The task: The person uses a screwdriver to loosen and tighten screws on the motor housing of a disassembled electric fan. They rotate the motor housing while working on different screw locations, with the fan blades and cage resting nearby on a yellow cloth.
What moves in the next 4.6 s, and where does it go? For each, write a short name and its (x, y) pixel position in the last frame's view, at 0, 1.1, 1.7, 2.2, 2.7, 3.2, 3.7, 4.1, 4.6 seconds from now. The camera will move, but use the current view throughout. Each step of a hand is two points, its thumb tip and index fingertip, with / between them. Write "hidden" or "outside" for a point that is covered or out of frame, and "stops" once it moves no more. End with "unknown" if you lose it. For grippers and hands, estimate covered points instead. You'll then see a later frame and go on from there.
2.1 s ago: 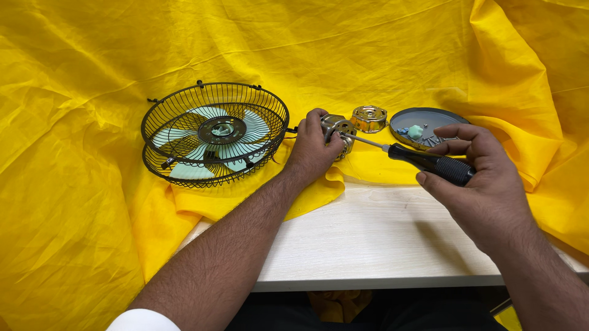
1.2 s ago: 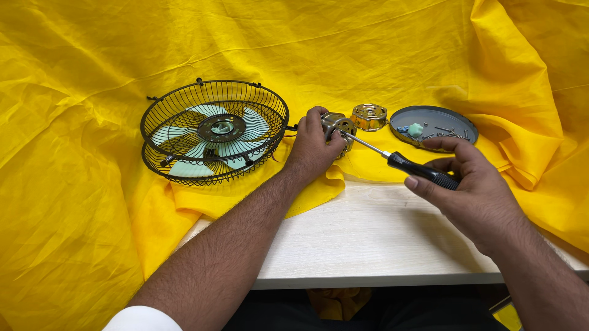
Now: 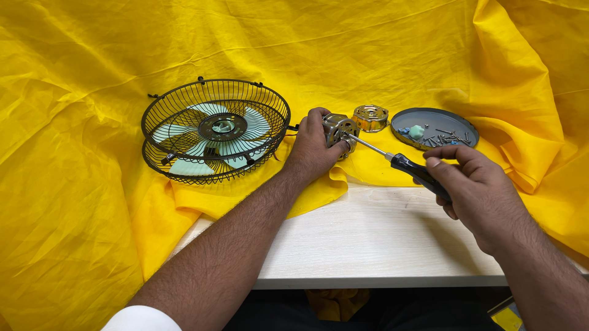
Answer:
black-handled screwdriver: (410, 168) (404, 170) (411, 162) (413, 160) (410, 161) (410, 155) (408, 157) stops
left hand: (346, 145)/(324, 113) (337, 134)/(323, 112) stops
right hand: (432, 162)/(425, 164) (425, 168)/(419, 160) (455, 141)/(439, 156) (464, 153)/(459, 152) (426, 177)/(447, 149) (431, 175)/(456, 135) (426, 178)/(451, 139) (432, 177)/(455, 144) (435, 180)/(457, 146)

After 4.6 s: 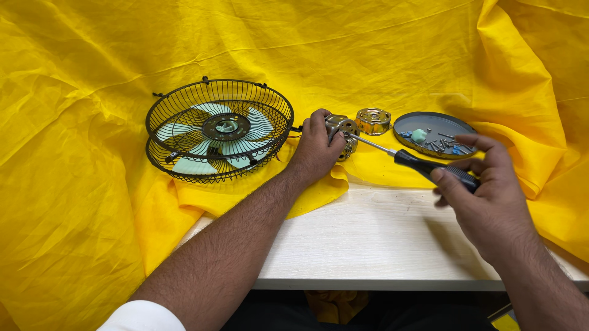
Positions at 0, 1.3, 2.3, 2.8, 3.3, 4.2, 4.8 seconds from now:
right hand: (440, 183)/(463, 149) (447, 154)/(452, 155) (430, 179)/(442, 162) (434, 180)/(447, 160) (434, 178)/(451, 157) (450, 153)/(453, 151) (440, 179)/(456, 153)

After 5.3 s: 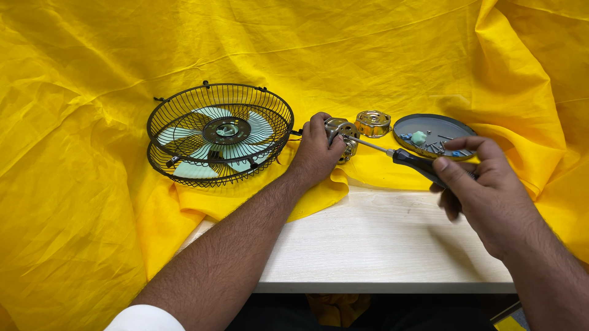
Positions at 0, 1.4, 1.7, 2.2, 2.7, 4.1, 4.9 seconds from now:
right hand: (440, 159)/(446, 146) (437, 164)/(448, 146) (443, 155)/(450, 150) (432, 174)/(447, 151) (445, 147)/(443, 141) (430, 174)/(450, 142) (431, 178)/(450, 141)

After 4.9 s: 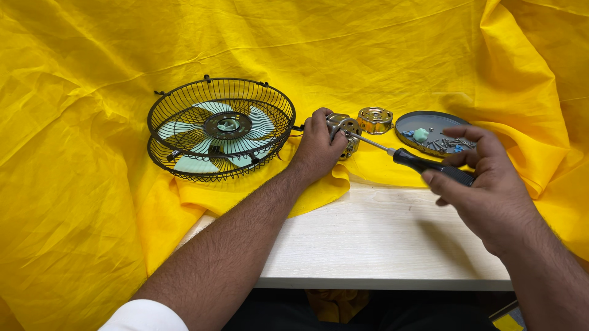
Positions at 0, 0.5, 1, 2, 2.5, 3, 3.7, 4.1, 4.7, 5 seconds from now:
right hand: (432, 177)/(452, 140) (428, 180)/(445, 144) (427, 171)/(437, 146) (437, 162)/(438, 148) (443, 154)/(445, 145) (433, 163)/(452, 137) (444, 150)/(454, 139) (434, 159)/(455, 136) (430, 169)/(451, 136) (435, 172)/(451, 144)

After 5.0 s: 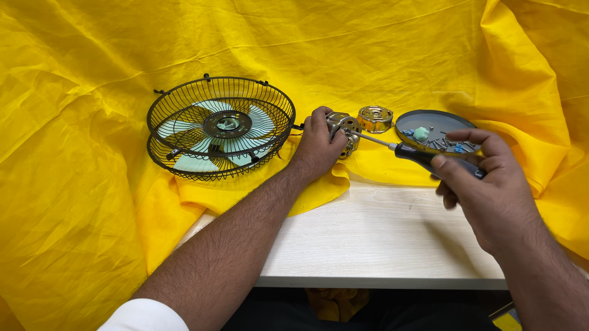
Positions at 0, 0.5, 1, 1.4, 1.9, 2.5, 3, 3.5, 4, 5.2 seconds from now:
right hand: (437, 171)/(453, 143) (437, 170)/(452, 141) (441, 156)/(434, 155) (434, 163)/(454, 137) (438, 161)/(455, 142) (439, 156)/(451, 137) (437, 161)/(448, 138) (435, 152)/(431, 144) (423, 188)/(425, 159) (435, 173)/(439, 164)

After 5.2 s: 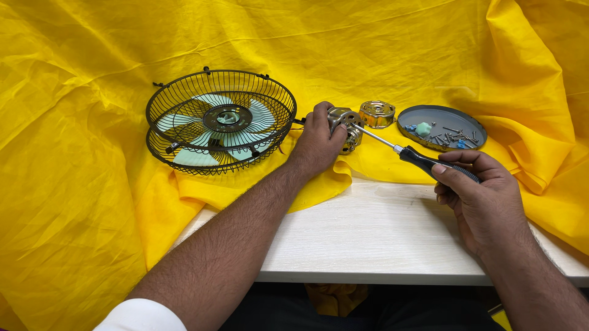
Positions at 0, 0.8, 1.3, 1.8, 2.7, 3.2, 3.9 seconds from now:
black-handled screwdriver: (418, 160) (418, 158) (420, 149) (421, 144) (412, 151) (409, 149) (416, 143)
right hand: (438, 169)/(442, 159) (438, 159)/(439, 156) (449, 135)/(441, 145) (465, 124)/(449, 141) (460, 141)/(448, 143) (426, 170)/(441, 145) (461, 126)/(452, 141)

